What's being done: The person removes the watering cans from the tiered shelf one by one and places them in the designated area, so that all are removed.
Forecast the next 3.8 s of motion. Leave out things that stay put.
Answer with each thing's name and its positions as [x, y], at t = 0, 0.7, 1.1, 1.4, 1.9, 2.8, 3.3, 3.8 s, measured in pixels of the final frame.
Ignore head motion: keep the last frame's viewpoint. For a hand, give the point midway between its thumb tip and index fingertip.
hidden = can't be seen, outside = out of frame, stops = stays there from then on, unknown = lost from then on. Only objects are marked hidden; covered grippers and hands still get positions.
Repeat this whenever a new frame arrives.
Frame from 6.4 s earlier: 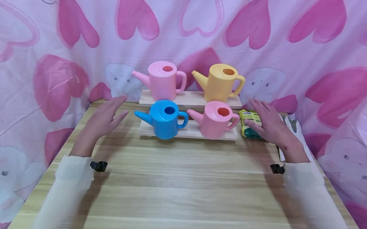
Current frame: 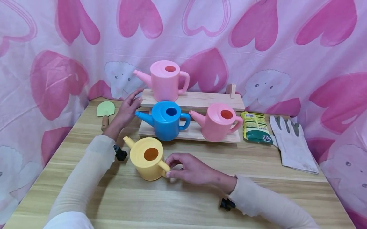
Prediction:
right hand: [165, 174] [161, 174] [161, 174] [165, 162] [176, 115] [184, 69] [182, 75] [182, 76]

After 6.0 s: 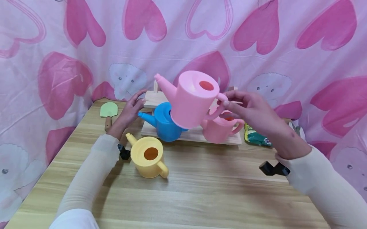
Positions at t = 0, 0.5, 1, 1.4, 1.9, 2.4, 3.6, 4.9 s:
light pink watering can: [193, 100] [199, 127] [199, 147] [194, 155] [191, 157] [189, 157] stops
right hand: [220, 102] [227, 131] [223, 151] [216, 160] [211, 163] [209, 164] [214, 154] [241, 119]

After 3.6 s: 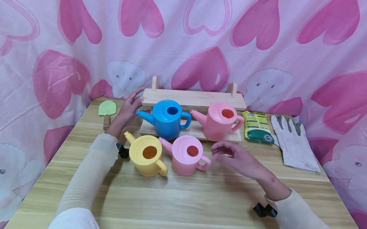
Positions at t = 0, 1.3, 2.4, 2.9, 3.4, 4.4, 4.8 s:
salmon pink watering can: [220, 122] [220, 122] [223, 120] [229, 129] [229, 140] [224, 148] [222, 150]
right hand: [214, 153] [241, 117] [245, 123] [253, 133] [253, 146] [247, 155] [244, 155]

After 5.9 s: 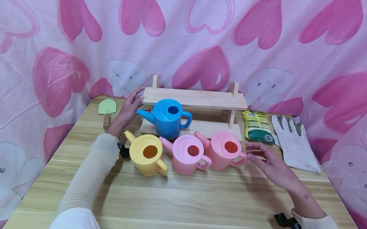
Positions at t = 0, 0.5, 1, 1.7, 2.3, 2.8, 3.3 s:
right hand: [247, 151] [244, 133] [219, 119] [189, 113] [185, 117] [186, 117] [189, 110]

